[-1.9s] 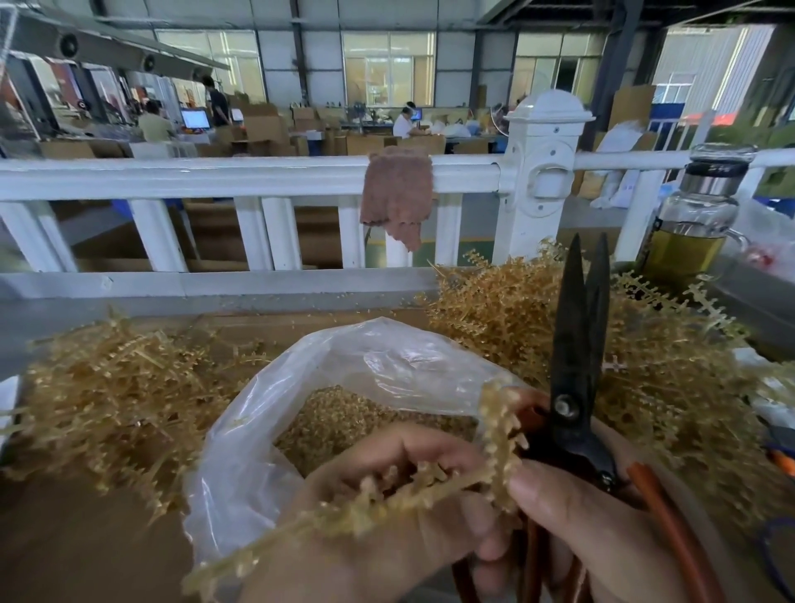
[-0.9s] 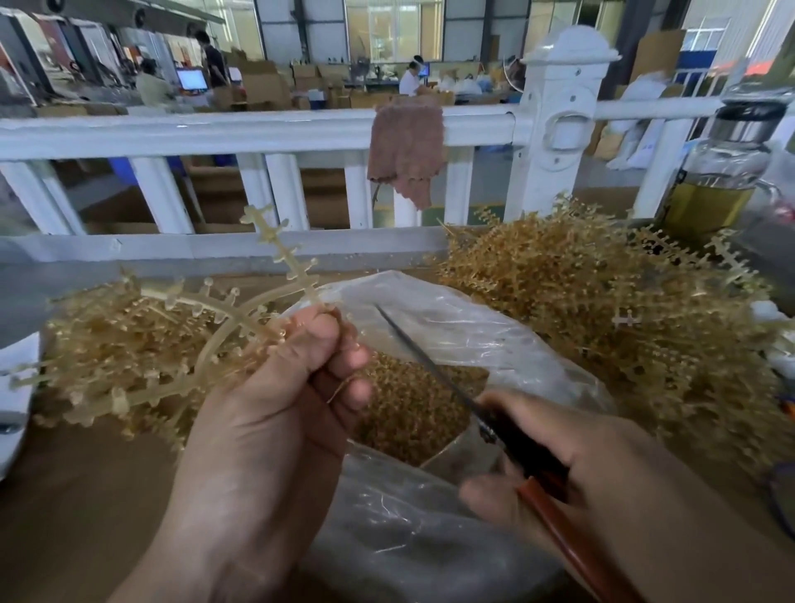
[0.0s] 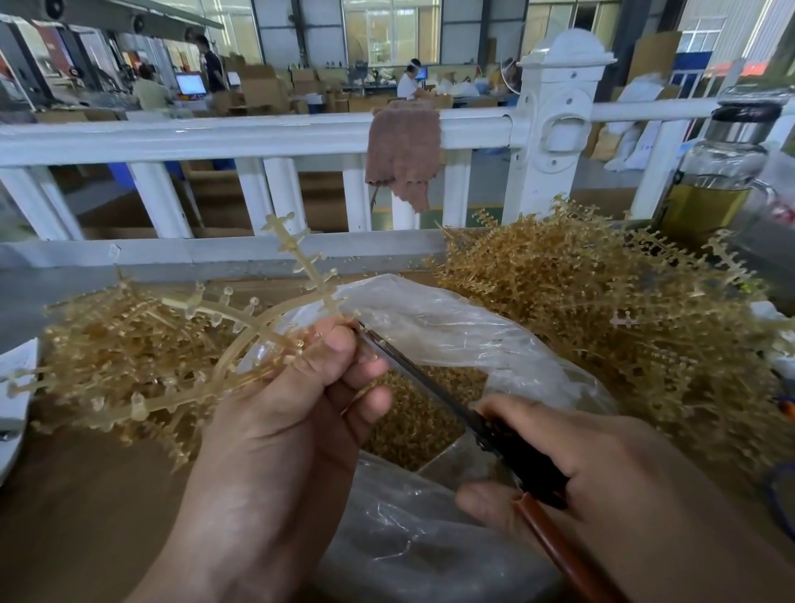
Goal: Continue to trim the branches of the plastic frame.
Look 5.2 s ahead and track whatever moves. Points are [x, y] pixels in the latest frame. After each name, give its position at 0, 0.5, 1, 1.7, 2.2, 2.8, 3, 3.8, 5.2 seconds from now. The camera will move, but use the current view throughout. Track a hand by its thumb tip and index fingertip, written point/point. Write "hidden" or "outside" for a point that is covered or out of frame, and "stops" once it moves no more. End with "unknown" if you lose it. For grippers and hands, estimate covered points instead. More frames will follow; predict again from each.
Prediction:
amber branched plastic frame: [255, 336] [261, 341] [258, 342] [259, 340] [261, 339] [263, 342] [265, 341] [264, 341] [276, 339]
left hand: [348, 344]/[355, 329] [357, 345]/[356, 334] [350, 341]/[358, 325] [352, 342]/[358, 336] [351, 339]/[364, 331] [350, 339]/[365, 336] [351, 341]/[365, 336] [349, 339]/[359, 344] [363, 350]/[372, 333]
right hand: [468, 541]/[451, 408] [468, 522]/[455, 402] [471, 538]/[449, 384] [469, 507]/[457, 414] [461, 504]/[455, 413] [460, 509]/[451, 406] [463, 505]/[460, 394] [467, 481]/[471, 411] [463, 510]/[453, 403]

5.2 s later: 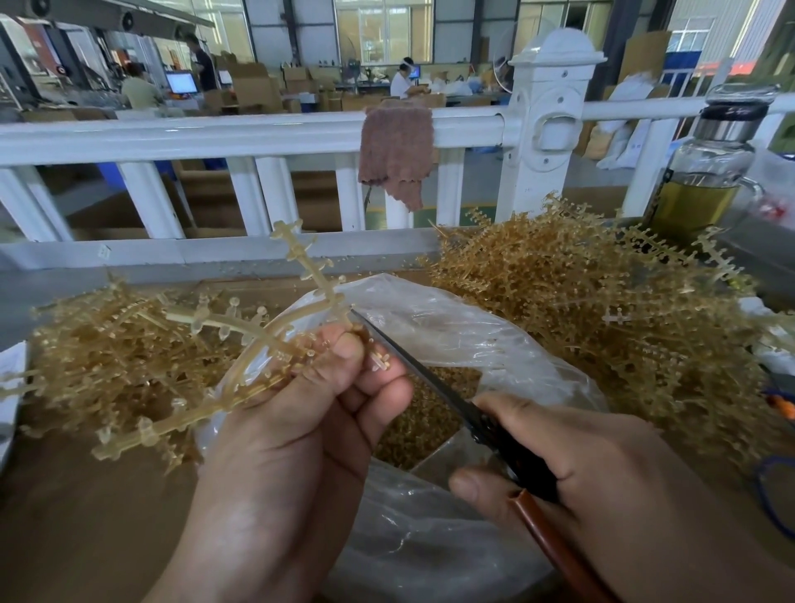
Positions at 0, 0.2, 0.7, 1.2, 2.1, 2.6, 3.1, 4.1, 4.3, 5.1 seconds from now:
black scissors with red handles: [492, 434] [492, 434] [493, 433] [496, 438] [529, 386] [493, 335] [504, 337] [505, 401] [507, 408] [508, 411]
amber branched plastic frame: [267, 339] [273, 338] [278, 340] [279, 347] [324, 346] [348, 345] [391, 387] [367, 413] [377, 415] [381, 423]
left hand: [355, 349]/[364, 332] [360, 349]/[368, 344] [366, 354]/[371, 345] [363, 351]/[369, 348] [440, 408]/[409, 373] [445, 374]/[448, 432] [382, 360]/[383, 350] [376, 358]/[354, 373] [377, 361]/[366, 370] [370, 363]/[364, 384]
right hand: [454, 507]/[445, 401] [454, 513]/[439, 393] [446, 487]/[439, 407] [470, 508]/[440, 392] [476, 455]/[462, 357] [421, 369]/[418, 284] [433, 398]/[427, 315] [479, 484]/[445, 358] [484, 513]/[458, 339] [466, 481]/[445, 378]

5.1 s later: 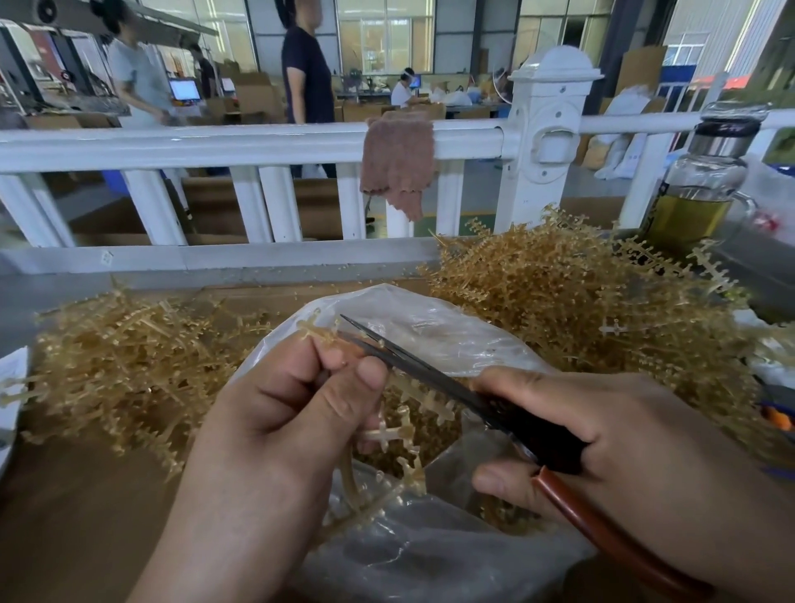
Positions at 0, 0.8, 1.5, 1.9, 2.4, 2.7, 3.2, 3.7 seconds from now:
left hand: [376, 372]/[368, 393] [373, 370]/[371, 390] [369, 369]/[366, 400] [371, 370]/[364, 399] [368, 369]/[358, 404] [365, 370]/[355, 402] [350, 341]/[352, 384] [357, 347]/[368, 395]
right hand: [469, 489]/[448, 387] [477, 500]/[447, 380] [471, 481]/[450, 383] [471, 477]/[451, 397] [469, 476]/[451, 382] [468, 476]/[448, 385] [469, 480]/[448, 410] [462, 482]/[446, 407]

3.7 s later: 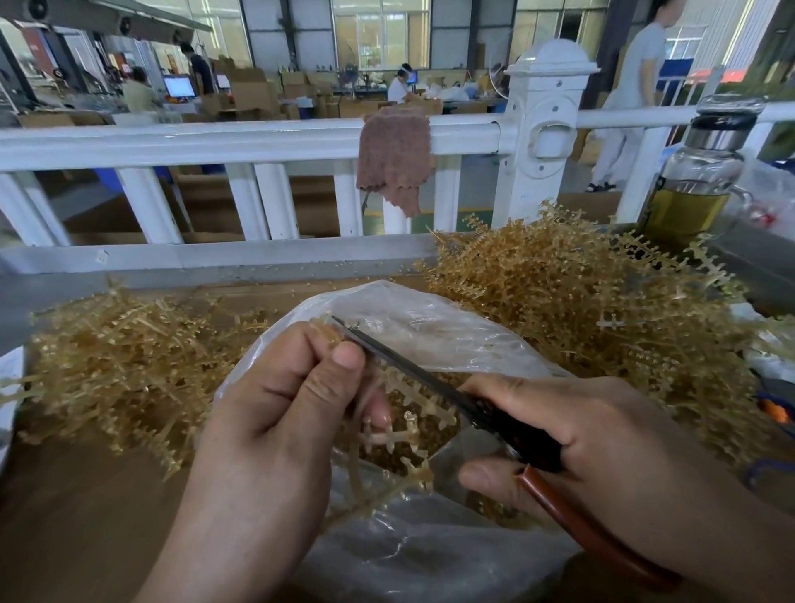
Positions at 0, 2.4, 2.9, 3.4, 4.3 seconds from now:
black scissors with red handles: [497, 423] hidden [578, 341] [535, 369] [514, 403]
amber branched plastic frame: [388, 435] hidden [455, 384] [456, 392] [329, 322]

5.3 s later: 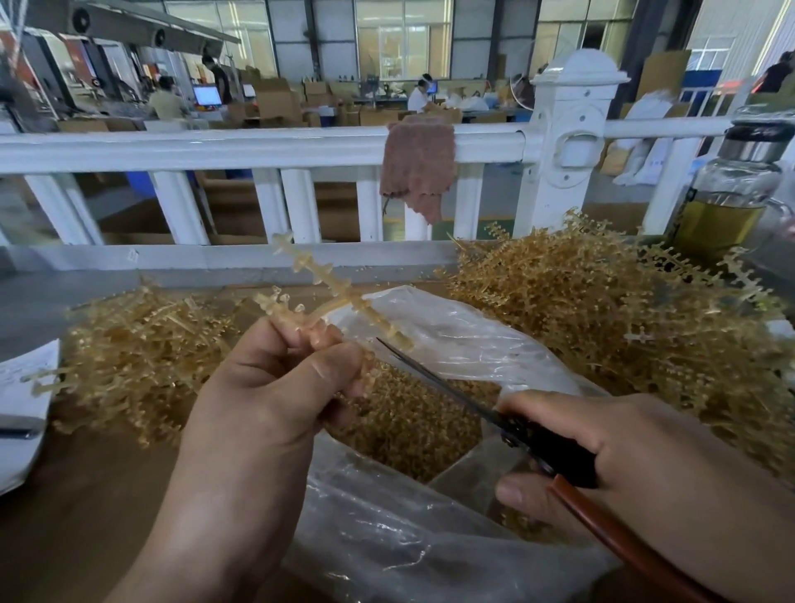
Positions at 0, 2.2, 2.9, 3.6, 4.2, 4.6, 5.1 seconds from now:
black scissors with red handles: [528, 436] [554, 392] [544, 398] [538, 418] [532, 440] stops
amber branched plastic frame: [318, 313] [462, 382] [446, 375] [323, 322] [329, 324] stops
left hand: [354, 360]/[323, 354] [500, 432]/[429, 382] [480, 417]/[463, 438] [357, 344]/[334, 332] [353, 351]/[347, 334] [350, 346]/[344, 329] [352, 340]/[346, 331]
right hand: [512, 524]/[480, 405] [489, 408]/[494, 366] [468, 417]/[476, 382] unknown

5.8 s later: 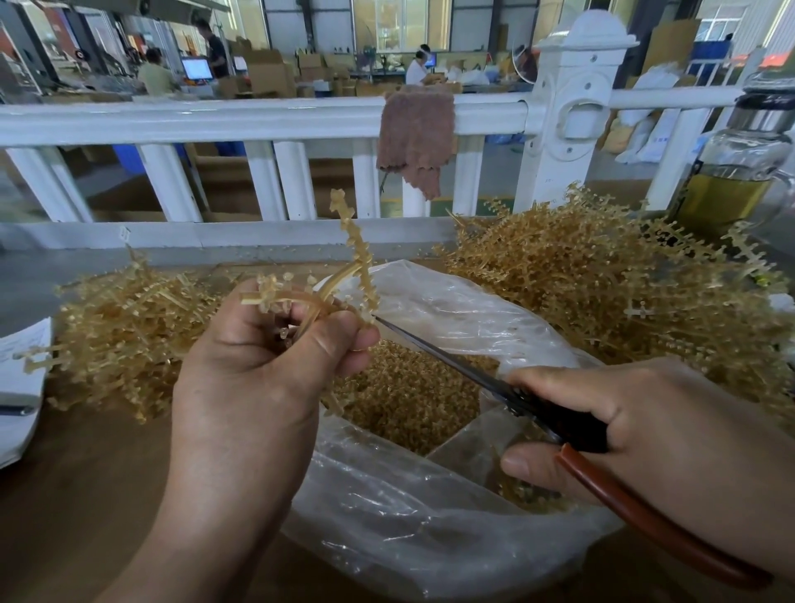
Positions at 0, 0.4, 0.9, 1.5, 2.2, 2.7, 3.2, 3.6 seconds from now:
left hand: [341, 317]/[336, 308] [351, 319]/[344, 301] [344, 322]/[343, 297] [344, 321]/[343, 305] [355, 332]/[346, 308] [356, 317]/[368, 320] [362, 331]/[340, 321] [373, 332]/[345, 317]
right hand: [511, 479]/[478, 390] [499, 466]/[494, 367] [501, 462]/[491, 375] [511, 473]/[484, 372] [507, 473]/[497, 369] [503, 489]/[481, 357] [513, 488]/[481, 383] [503, 463]/[487, 382]

